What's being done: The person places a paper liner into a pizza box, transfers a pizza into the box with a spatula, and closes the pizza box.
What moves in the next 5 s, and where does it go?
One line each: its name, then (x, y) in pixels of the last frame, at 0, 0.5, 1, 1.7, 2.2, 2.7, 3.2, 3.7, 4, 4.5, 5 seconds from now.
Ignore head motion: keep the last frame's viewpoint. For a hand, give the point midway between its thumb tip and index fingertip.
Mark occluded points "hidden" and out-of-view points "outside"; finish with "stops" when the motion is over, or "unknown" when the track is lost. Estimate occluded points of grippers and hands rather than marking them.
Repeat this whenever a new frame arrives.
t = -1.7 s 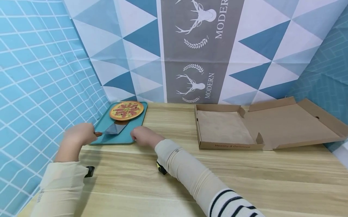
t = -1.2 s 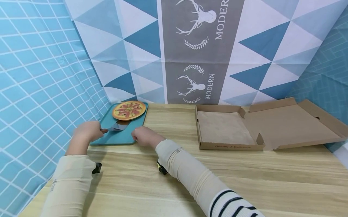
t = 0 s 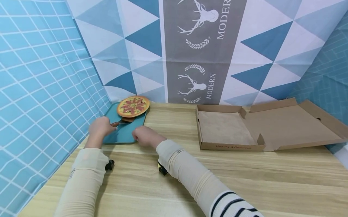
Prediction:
metal spatula with wooden handle: (122, 122) (122, 123) (122, 120) (126, 121) (132, 123) (141, 125) (154, 124) (164, 124) (171, 123) (183, 121) (195, 120)
round toy pizza: (133, 107) (133, 107) (134, 104) (141, 105) (150, 106) (160, 109) (174, 111) (187, 112) (194, 111) (207, 111) (219, 111)
left hand: (108, 130) (109, 131) (106, 130) (108, 132) (115, 133) (123, 134) (135, 132) (145, 130) (152, 129) (164, 126) (177, 124)
right hand: (134, 139) (134, 140) (131, 140) (142, 141) (158, 140) (180, 135) (197, 133) (211, 134) (219, 135) (231, 132) (245, 134)

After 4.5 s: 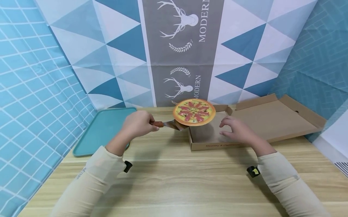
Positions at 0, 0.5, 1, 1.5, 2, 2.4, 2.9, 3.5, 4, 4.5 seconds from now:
metal spatula with wooden handle: (171, 124) (182, 122) (190, 123) (193, 128) (193, 130) (193, 131) (194, 129) (193, 127) (190, 128) (188, 129)
round toy pizza: (194, 112) (205, 111) (211, 115) (214, 121) (214, 124) (213, 125) stops
left hand: (152, 131) (165, 127) (174, 126) (176, 129) (177, 129) (177, 128) (180, 125) (176, 119) (173, 118) (172, 115)
right hand: (219, 131) (232, 132) (242, 133) (244, 135) (244, 136) (244, 137) (244, 137) (243, 138) (243, 141) (242, 140)

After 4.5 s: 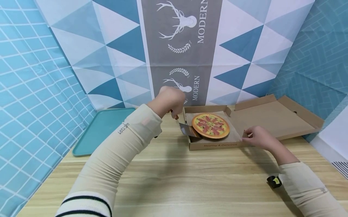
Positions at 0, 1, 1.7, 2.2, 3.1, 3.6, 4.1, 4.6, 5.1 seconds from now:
metal spatula with wooden handle: (186, 129) (178, 129) (172, 125) (164, 123) (135, 123) (123, 125) (113, 127) (110, 129) (110, 129)
left hand: (171, 115) (155, 121) (140, 133) (134, 135) (112, 138) (101, 141) (89, 145) stops

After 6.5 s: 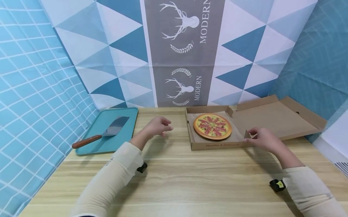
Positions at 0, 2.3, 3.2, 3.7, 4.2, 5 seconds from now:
cardboard pizza box: (243, 125) (244, 123) (240, 120) (235, 119) (230, 118) (229, 118)
left hand: (168, 126) (187, 129) (185, 133) (186, 139) (186, 139) (174, 118)
right hand: (245, 138) (296, 124) (285, 115) (272, 109) (265, 107) (264, 107)

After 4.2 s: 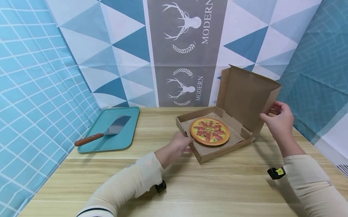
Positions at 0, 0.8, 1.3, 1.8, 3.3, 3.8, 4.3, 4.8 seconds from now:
cardboard pizza box: (231, 119) (230, 119) (229, 119) (225, 118) (205, 119) (205, 118) (201, 118) (196, 117)
left hand: (187, 138) (176, 118) (178, 119) (174, 123) (164, 141) (167, 128) (163, 131) (162, 133)
right hand: (266, 108) (265, 108) (264, 106) (258, 101) (233, 97) (234, 98) (230, 96) (223, 95)

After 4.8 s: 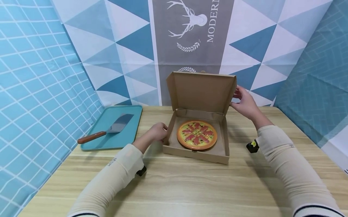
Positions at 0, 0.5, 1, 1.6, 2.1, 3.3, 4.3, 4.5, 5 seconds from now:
cardboard pizza box: (200, 117) (200, 117) (199, 116) (197, 114) (193, 113) (194, 120) (194, 124) stops
left hand: (165, 132) (166, 98) (170, 85) (166, 82) (164, 87) (165, 105) (159, 107) (160, 107) (162, 110)
right hand: (228, 94) (228, 95) (227, 91) (221, 88) (217, 90) (219, 107) (223, 112) (224, 110) (224, 109)

